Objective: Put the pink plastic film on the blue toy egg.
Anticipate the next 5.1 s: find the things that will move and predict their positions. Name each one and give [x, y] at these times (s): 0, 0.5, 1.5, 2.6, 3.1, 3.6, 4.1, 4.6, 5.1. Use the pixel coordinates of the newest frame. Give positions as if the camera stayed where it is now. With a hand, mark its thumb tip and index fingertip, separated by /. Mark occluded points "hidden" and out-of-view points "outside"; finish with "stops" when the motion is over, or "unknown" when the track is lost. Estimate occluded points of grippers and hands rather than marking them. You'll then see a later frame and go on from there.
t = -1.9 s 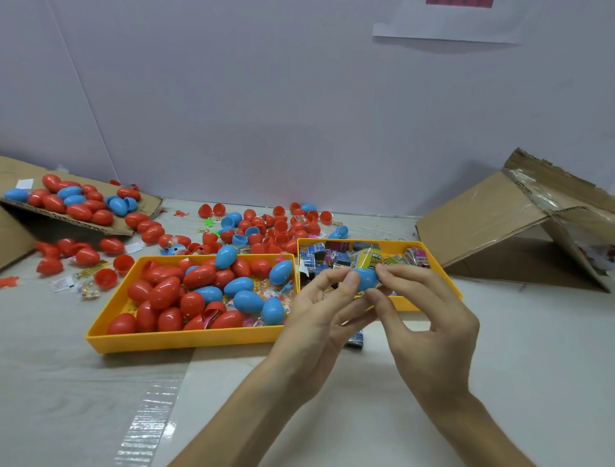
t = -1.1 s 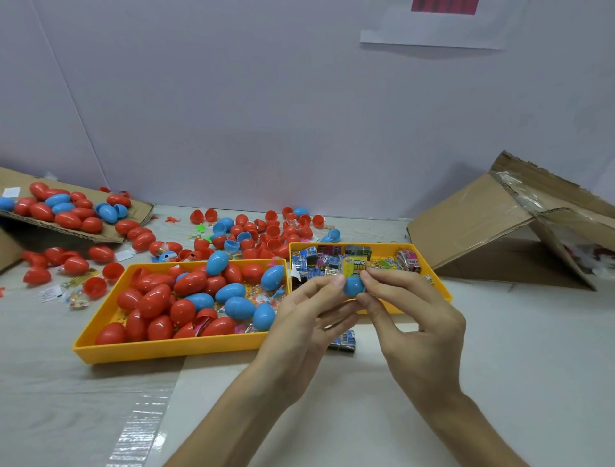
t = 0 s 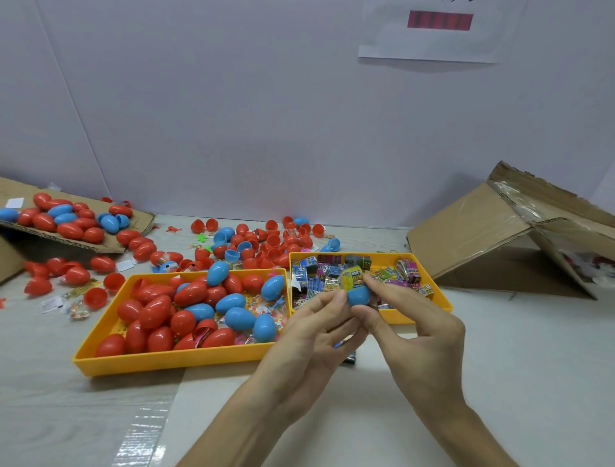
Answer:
yellow-green plastic film sleeve: [352, 279] [351, 282] [354, 291] [360, 293] [355, 292] [353, 288] [356, 291] [356, 295] [362, 299]
left hand: [347, 294]/[361, 291] [345, 286]/[367, 293] [348, 290]/[369, 284] [345, 283]/[362, 283] [349, 281]/[371, 285] [340, 278]/[370, 290] [347, 290]/[351, 294] [364, 294]/[369, 282] [358, 289]/[371, 279]
right hand: [358, 309]/[370, 273] [358, 313]/[368, 282] [363, 302]/[368, 268] [363, 304]/[366, 274] [365, 302]/[365, 271] [369, 294]/[373, 274] [370, 296]/[373, 292] [370, 299]/[369, 300] [378, 300]/[374, 303]

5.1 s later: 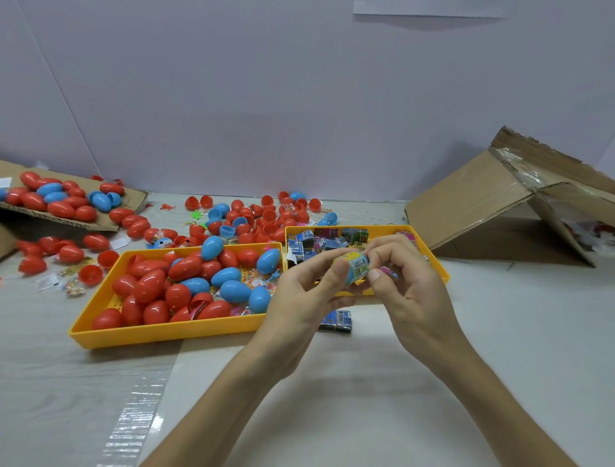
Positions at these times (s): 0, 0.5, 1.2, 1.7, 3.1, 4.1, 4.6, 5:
blue toy egg: [353, 267] [349, 268] [355, 266] [361, 271] [342, 264] [449, 160] hidden hidden
yellow-green plastic film sleeve: [356, 267] [353, 268] [356, 264] [362, 268] [349, 263] [449, 160] hidden hidden
stack of plastic film sleeves: [336, 322] [336, 322] [336, 322] [336, 322] [336, 322] [343, 321] [336, 301] [327, 297]
left hand: [351, 255]/[365, 247] [343, 244]/[369, 257] [349, 244]/[377, 257] [355, 261]/[376, 255] [320, 237]/[378, 270] [346, 318]/[362, 298] [346, 303]/[339, 240] [339, 298]/[333, 239]
right hand: [372, 267]/[368, 271] [368, 262]/[367, 263] [370, 262]/[364, 245] [377, 263]/[359, 244] [357, 277]/[355, 241] [460, 172]/[432, 174] [372, 249]/[372, 261] [337, 286]/[348, 292]

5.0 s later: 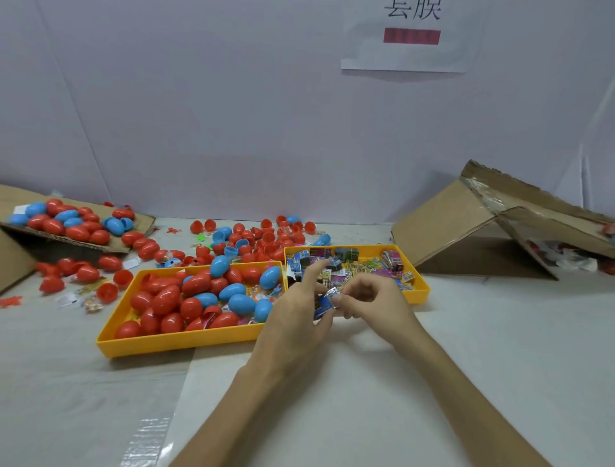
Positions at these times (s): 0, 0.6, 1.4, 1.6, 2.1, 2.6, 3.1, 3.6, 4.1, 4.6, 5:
stack of plastic film sleeves: [324, 305] [331, 308] [340, 342] stops
blue plastic film sleeve: [328, 299] [337, 302] [339, 291] [335, 285] [336, 289] [343, 286] [336, 291] [327, 292] [332, 286] [328, 287] [331, 270]
blue toy egg: [241, 304] [241, 304] [241, 304] [241, 304] [241, 304] [241, 304] [241, 304] [241, 304] [241, 304] [241, 304] [254, 295]
left hand: [334, 308]/[328, 256] [340, 314]/[338, 268] [334, 292]/[339, 298] [324, 289]/[329, 287] [322, 292]/[327, 287] [337, 285]/[335, 271] [340, 291]/[344, 272] [320, 289]/[331, 268] [324, 287]/[326, 268] [321, 283]/[323, 268] [258, 259]/[265, 249]
right hand: [332, 297]/[341, 302] [345, 290]/[349, 294] [346, 273]/[344, 271] [362, 254]/[350, 288] [337, 288]/[335, 293] [347, 278]/[339, 282] [340, 278]/[328, 291] [332, 288]/[324, 296] [341, 283]/[332, 283] [338, 285]/[323, 280] [356, 259]/[334, 267]

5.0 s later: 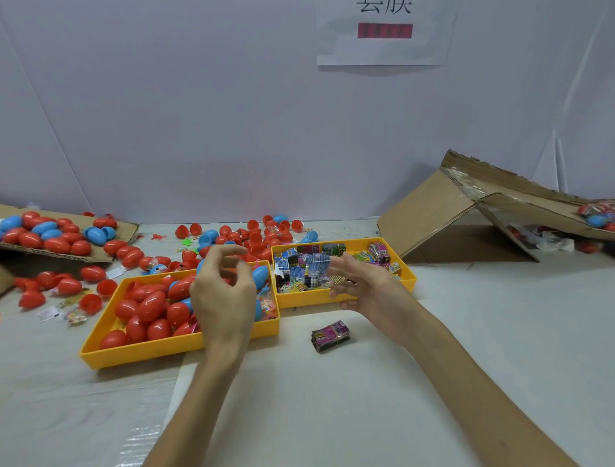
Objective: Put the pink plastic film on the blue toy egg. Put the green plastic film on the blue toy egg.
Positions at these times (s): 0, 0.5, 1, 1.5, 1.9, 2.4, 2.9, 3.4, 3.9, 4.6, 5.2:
blue plastic film sleeve: [317, 265] [316, 267] [316, 264] [313, 265] [314, 266] [326, 268] [319, 273] [317, 283] [323, 283] [316, 282] [314, 286]
blue toy egg: [242, 295] [257, 281] [274, 266] [291, 276] [296, 271] [310, 275] [306, 274] [307, 282] stops
left hand: [243, 259]/[249, 249] [251, 299]/[253, 285] [262, 250]/[273, 243] [280, 253]/[298, 256] [289, 262]/[300, 254] [307, 274]/[314, 257] [304, 271]/[310, 258] [306, 275]/[315, 264] [307, 276]/[315, 264] [309, 278]/[313, 264] [310, 280]/[314, 270]
right hand: [340, 253]/[320, 262] [334, 259]/[316, 265] [332, 259]/[318, 261] [334, 260]/[313, 260] [333, 264]/[316, 268] [329, 274]/[329, 264] [313, 299]/[319, 262] [323, 278]/[322, 264] [326, 284]/[320, 265] [318, 281]/[318, 277] [316, 285]/[314, 280]

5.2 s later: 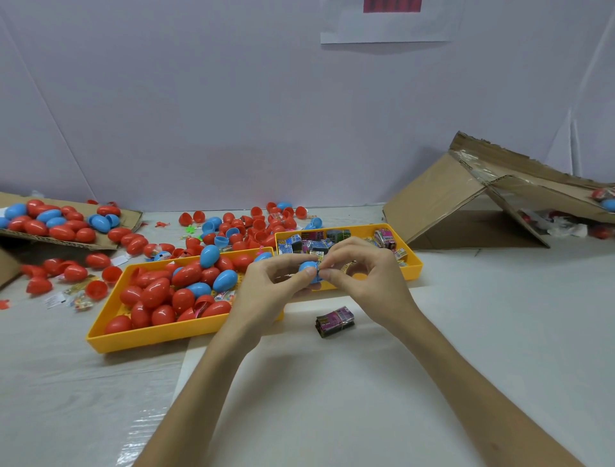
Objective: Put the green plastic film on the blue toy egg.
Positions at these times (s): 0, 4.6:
blue plastic film sleeve: [318, 272] [312, 257]
blue toy egg: [309, 272] [318, 255]
left hand: [314, 266]/[318, 255] [331, 252]/[321, 237]
right hand: [320, 270]/[318, 265] [324, 254]/[323, 241]

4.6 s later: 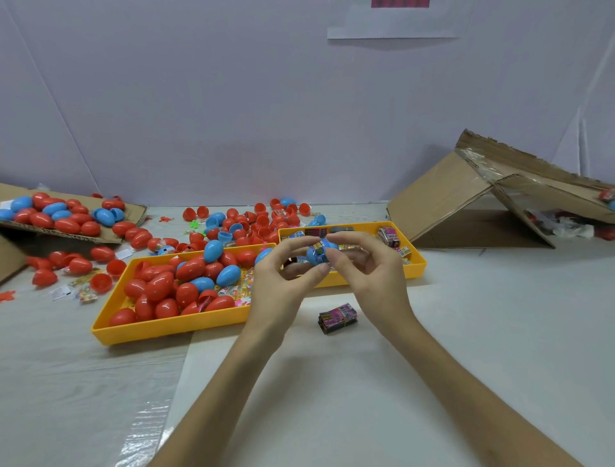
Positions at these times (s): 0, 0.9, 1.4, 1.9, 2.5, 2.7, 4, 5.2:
blue plastic film sleeve: [316, 253] [319, 253] [316, 253] [316, 255] [319, 252] [346, 232] hidden hidden
blue toy egg: [323, 251] [321, 254] [321, 253] [321, 256] [317, 253] [346, 232] hidden hidden
pink plastic film sleeve: hidden hidden hidden hidden hidden hidden [341, 313] [366, 288]
left hand: [336, 248]/[325, 233] [308, 251]/[315, 247] unknown
right hand: [328, 250]/[328, 237] [331, 254]/[332, 246] [328, 249]/[324, 235] [331, 258]/[327, 247] [334, 244]/[323, 236] [359, 231]/[352, 223] [341, 309]/[350, 304] [373, 281]/[366, 272]

